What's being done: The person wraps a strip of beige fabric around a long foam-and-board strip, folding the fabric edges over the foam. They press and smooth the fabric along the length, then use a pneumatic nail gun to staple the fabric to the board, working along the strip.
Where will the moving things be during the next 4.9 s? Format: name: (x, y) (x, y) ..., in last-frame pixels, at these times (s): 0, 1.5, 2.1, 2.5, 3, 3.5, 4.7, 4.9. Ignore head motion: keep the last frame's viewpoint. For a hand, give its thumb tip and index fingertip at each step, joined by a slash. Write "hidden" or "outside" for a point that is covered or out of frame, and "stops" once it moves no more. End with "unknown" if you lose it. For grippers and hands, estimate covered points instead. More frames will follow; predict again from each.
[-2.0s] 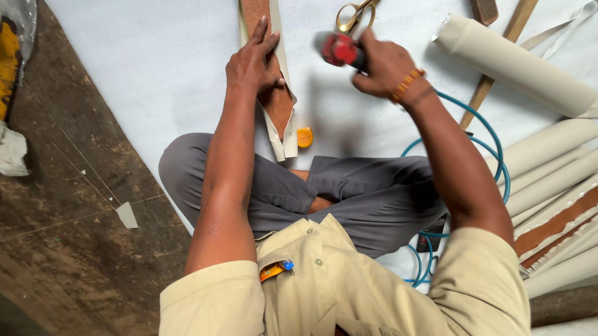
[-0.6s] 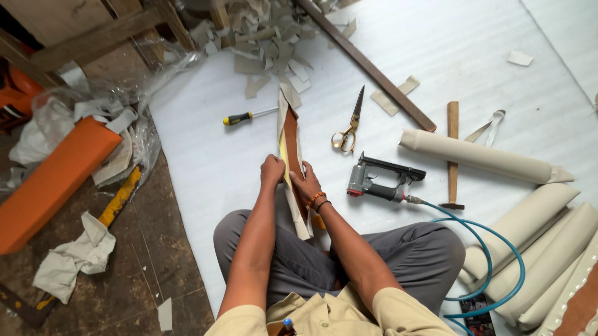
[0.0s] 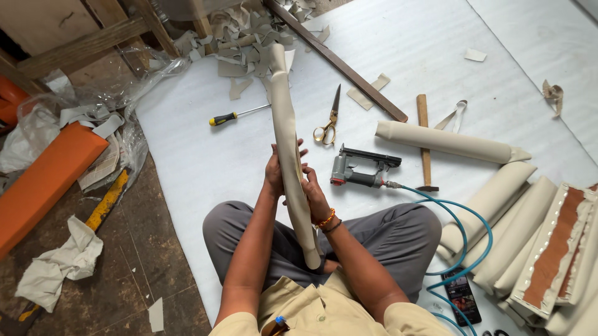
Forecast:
beige fabric-wrapped foam and board strip: (290, 157) (295, 204) (296, 205) (294, 206) (294, 208) (298, 209) (295, 204) (295, 205)
left hand: (272, 143)/(296, 140) (282, 213)/(282, 188) (294, 207)/(283, 184) (306, 178)/(285, 159) (305, 191)/(288, 162) (314, 191)/(292, 162) (307, 191)/(298, 154) (305, 190)/(299, 154)
right hand: (304, 179)/(298, 167) (309, 200)/(287, 202) (307, 195)/(293, 207) (303, 166)/(287, 178) (307, 152)/(304, 171) (310, 144)/(304, 163) stops

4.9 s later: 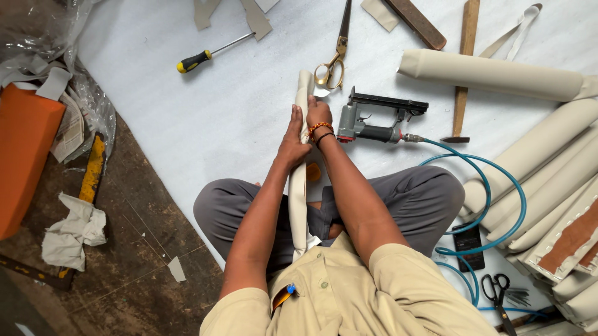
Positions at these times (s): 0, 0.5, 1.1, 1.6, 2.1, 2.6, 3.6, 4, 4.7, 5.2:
beige fabric-wrapped foam and board strip: (298, 162) (295, 162) (295, 161) (292, 162) (291, 164) (295, 166) (297, 167) (297, 165) (300, 159) (310, 158)
grey and red pneumatic nail gun: (377, 118) (377, 118) (377, 118) (377, 118) (377, 118) (377, 118) (321, 101) (326, 97) (390, 125) (392, 131)
left hand: (308, 145)/(298, 100) (309, 148)/(291, 101) (309, 145)/(302, 98) (304, 142)/(296, 97) (297, 138)/(289, 99) (298, 142)/(291, 105) (303, 141)/(292, 110) (303, 139)/(292, 107) (303, 146)/(269, 131) (308, 167)/(289, 139)
right hand: (308, 85)/(305, 105) (304, 85)/(297, 103) (305, 88)/(297, 106) (299, 89)/(294, 107) (290, 86)/(289, 107) (336, 125)/(353, 117) (327, 110)/(327, 101) (334, 106)/(333, 93) (371, 146)/(375, 134) (316, 160)/(312, 151)

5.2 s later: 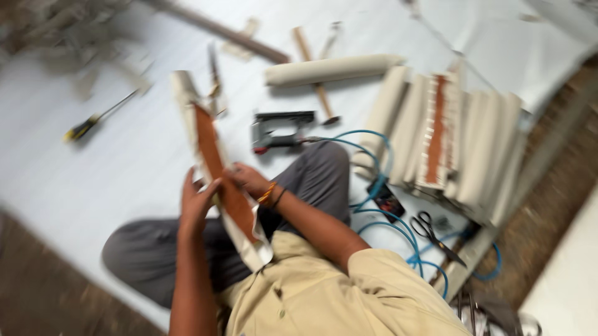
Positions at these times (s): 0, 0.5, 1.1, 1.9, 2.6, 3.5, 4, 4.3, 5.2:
beige fabric-wrapped foam and board strip: (218, 173) (240, 175) (247, 139) (190, 142) (192, 144) (195, 139) (195, 136) (199, 136) (194, 128)
left hand: (219, 181)/(195, 166) (240, 207)/(230, 184) (240, 145)/(235, 138) (169, 116)/(168, 124) (176, 119)/(177, 131) (186, 112)/(184, 130) (180, 112)/(185, 130) (178, 115)/(192, 129) (188, 116)/(186, 124)
right hand: (220, 168)/(216, 164) (242, 168)/(228, 166) (259, 152)/(245, 140) (175, 146)/(192, 115) (183, 153)/(199, 121) (186, 157)/(196, 118) (204, 140)/(190, 104) (211, 139)/(195, 107) (187, 114)/(187, 93)

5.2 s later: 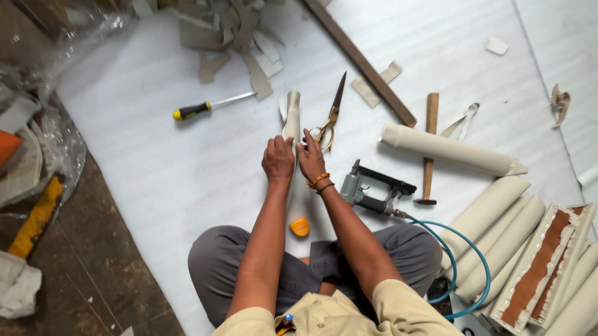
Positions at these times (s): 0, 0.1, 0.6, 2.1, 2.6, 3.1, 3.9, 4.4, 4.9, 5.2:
beige fabric-wrapped foam and board strip: (292, 152) (291, 151) (290, 163) (292, 166) (297, 172) (296, 177) (310, 172) stops
grey and red pneumatic nail gun: (376, 189) (376, 189) (376, 189) (376, 189) (376, 189) (376, 189) (376, 190) (341, 160) (332, 158) (365, 167)
left hand: (291, 137)/(284, 143) (289, 138)/(283, 143) (287, 138)/(280, 144) (285, 146)/(290, 160) (294, 146)/(297, 161) (292, 148)/(294, 164) (315, 156)/(310, 169) (313, 155)/(309, 165) (312, 155)/(308, 163) (310, 150)/(306, 162)
right hand: (293, 138)/(302, 117) (287, 127)/(303, 107) (276, 104)/(286, 96) (285, 155)/(306, 135) (309, 156)/(309, 142) (284, 184)/(305, 158) (374, 213)/(376, 200) (355, 176)/(352, 162) (348, 174)/(348, 163) (374, 187)/(379, 169)

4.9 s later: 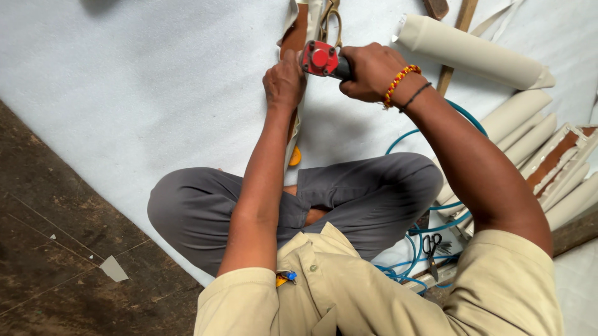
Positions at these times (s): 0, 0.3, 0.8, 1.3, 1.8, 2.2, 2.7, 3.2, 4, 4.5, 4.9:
beige fabric-wrapped foam and board strip: (295, 79) (292, 75) (284, 75) (280, 78) (277, 77) (279, 76) (285, 78) (293, 81) (298, 80) (298, 79) (290, 75)
grey and red pneumatic nail gun: (329, 62) (372, 76) (381, 103) (381, 106) (381, 106) (381, 106) (381, 106) (382, 98) (333, 32) (376, 46) (377, 97)
left hand: (299, 53)/(294, 65) (296, 46)/(291, 63) (283, 39)/(279, 60) (279, 16)/(277, 34) (281, 13)/(283, 26) (280, 19)/(284, 32) (291, 24)/(287, 35) (305, 32)/(297, 28) (308, 34)/(306, 32) (306, 29)/(307, 22) (310, 34)/(297, 10)
right hand: (347, 84)/(348, 68) (377, 101)/(387, 76) (334, 117)/(339, 103) (268, 106)/(298, 65) (264, 90)/(301, 41) (272, 78)/(302, 22) (316, 113)/(330, 89) (370, 124)/(378, 108) (352, 58)/(353, 38) (382, 77)/(394, 48) (364, 116)/(365, 106)

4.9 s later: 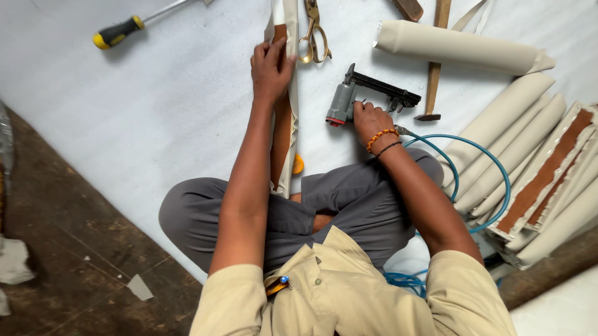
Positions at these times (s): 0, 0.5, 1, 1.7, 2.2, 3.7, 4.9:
beige fabric-wrapped foam and board strip: (284, 91) (270, 88) (249, 78) (255, 86) (250, 87) (258, 80) (262, 90)
left hand: (297, 53)/(284, 35) (274, 82)/(263, 73) (235, 70)/(232, 81) (246, 66)/(242, 97) (237, 71)/(240, 97) (262, 72)/(256, 83) (256, 81)/(260, 102)
right hand: (362, 122)/(361, 112) (261, 134)/(287, 92) (243, 113)/(265, 76) (251, 134)/(268, 82) (253, 132)/(266, 90) (250, 118)/(271, 75) (268, 68)/(263, 47)

